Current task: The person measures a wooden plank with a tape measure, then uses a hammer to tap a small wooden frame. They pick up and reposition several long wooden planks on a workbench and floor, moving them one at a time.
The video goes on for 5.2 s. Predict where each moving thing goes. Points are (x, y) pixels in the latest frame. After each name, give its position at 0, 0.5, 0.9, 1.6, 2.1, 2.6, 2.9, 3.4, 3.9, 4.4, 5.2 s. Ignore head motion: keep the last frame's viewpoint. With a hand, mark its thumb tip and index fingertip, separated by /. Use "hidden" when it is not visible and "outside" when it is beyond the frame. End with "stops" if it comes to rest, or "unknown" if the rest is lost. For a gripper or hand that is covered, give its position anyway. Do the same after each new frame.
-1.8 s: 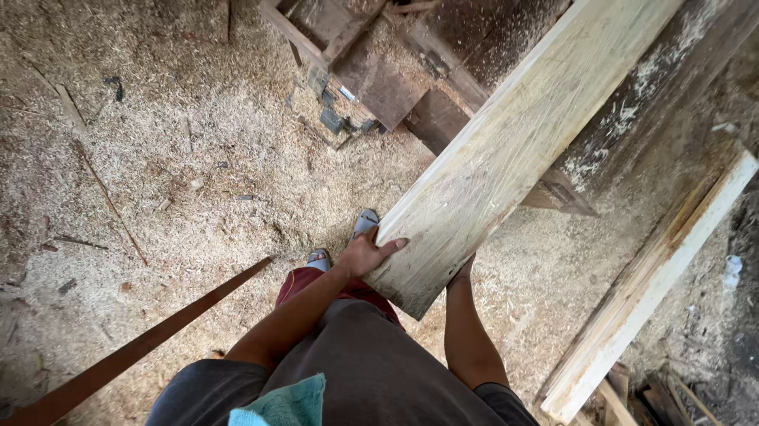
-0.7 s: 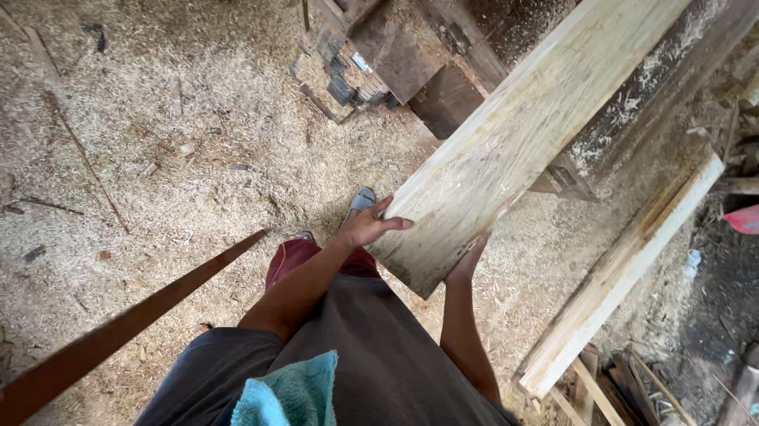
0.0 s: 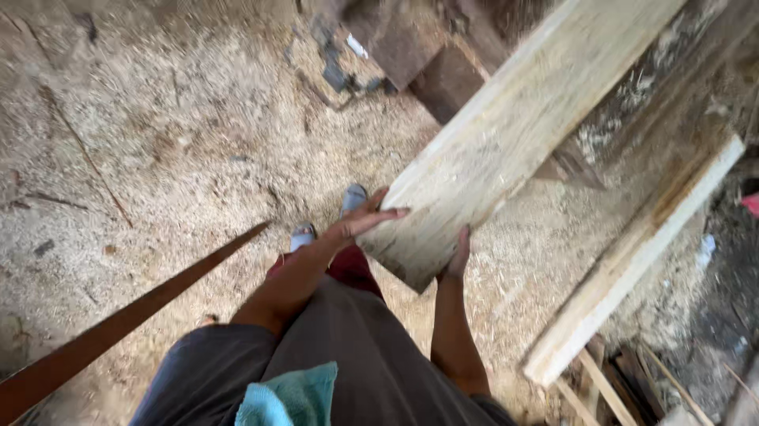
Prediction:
long thick pale wooden plank: (510, 130) (510, 139) (508, 147) (500, 152) (498, 152) (503, 144) (500, 139) (506, 149) (492, 169) (497, 144) (504, 150)
left hand: (405, 216)/(385, 189) (403, 228)/(386, 195) (401, 234)/(383, 203) (396, 235)/(380, 204) (392, 241)/(377, 210) (383, 237)/(373, 206) (384, 235)/(373, 204) (389, 244)/(374, 212) (385, 248)/(382, 225) (375, 239)/(366, 208) (381, 235)/(367, 209)
right hand: (469, 230)/(453, 216) (467, 238)/(459, 218) (463, 243)/(460, 234) (460, 243)/(455, 236) (456, 250)/(452, 238) (447, 248)/(432, 238) (449, 245)/(435, 235) (453, 252)/(448, 242) (451, 257)/(446, 239) (443, 248)/(427, 238) (445, 253)/(430, 240)

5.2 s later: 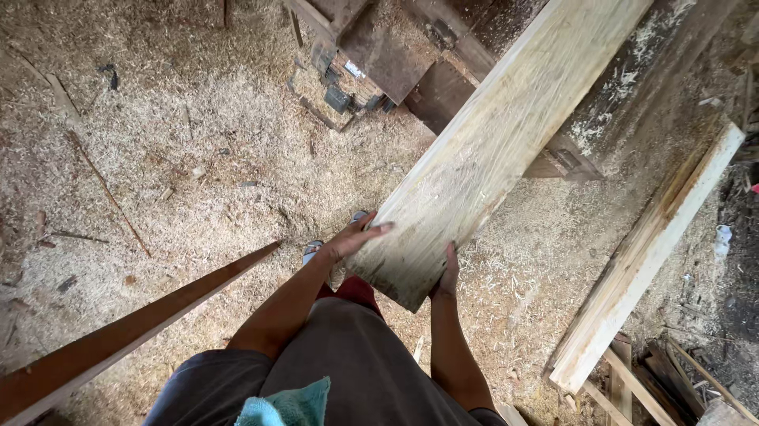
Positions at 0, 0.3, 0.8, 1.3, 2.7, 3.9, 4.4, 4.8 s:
long thick pale wooden plank: (498, 140) (490, 150) (479, 163) (472, 135) (471, 169) (489, 142) (481, 156) (484, 151)
right hand: (453, 245)/(436, 235) (452, 244)/(440, 234) (452, 249)/(445, 233) (444, 243)/(428, 232) (446, 252)/(442, 241) (440, 257)/(421, 250) (462, 238)/(440, 225) (460, 236)/(441, 223)

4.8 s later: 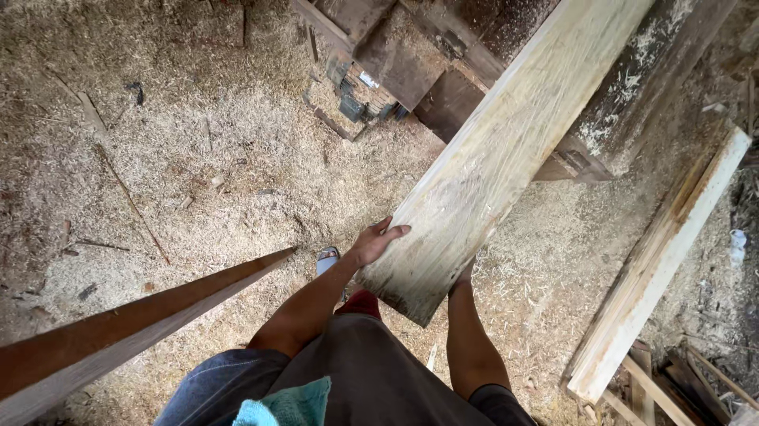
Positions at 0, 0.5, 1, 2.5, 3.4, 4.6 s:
long thick pale wooden plank: (500, 148) (501, 149) (482, 163) (445, 226) (430, 284) (433, 277)
left hand: (408, 225)/(389, 214) (393, 232)/(385, 225) (399, 200)/(406, 212) (345, 280)/(358, 291) (360, 363)/(366, 367) (374, 362)/(389, 369)
right hand: (477, 232)/(458, 221) (470, 241)/(446, 231) (468, 244)/(442, 232) (426, 322)/(400, 299) (433, 402)/(415, 397) outside

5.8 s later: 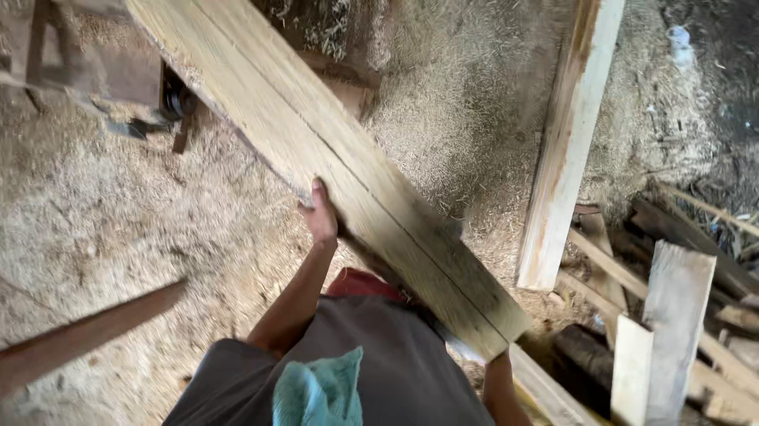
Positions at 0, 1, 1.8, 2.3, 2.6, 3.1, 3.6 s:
long thick pale wooden plank: (320, 154) outside outside outside outside outside outside
left hand: (319, 182)/(299, 199) outside/(442, 30) outside outside outside outside outside
right hand: (505, 299)/(484, 293) outside outside outside outside outside outside

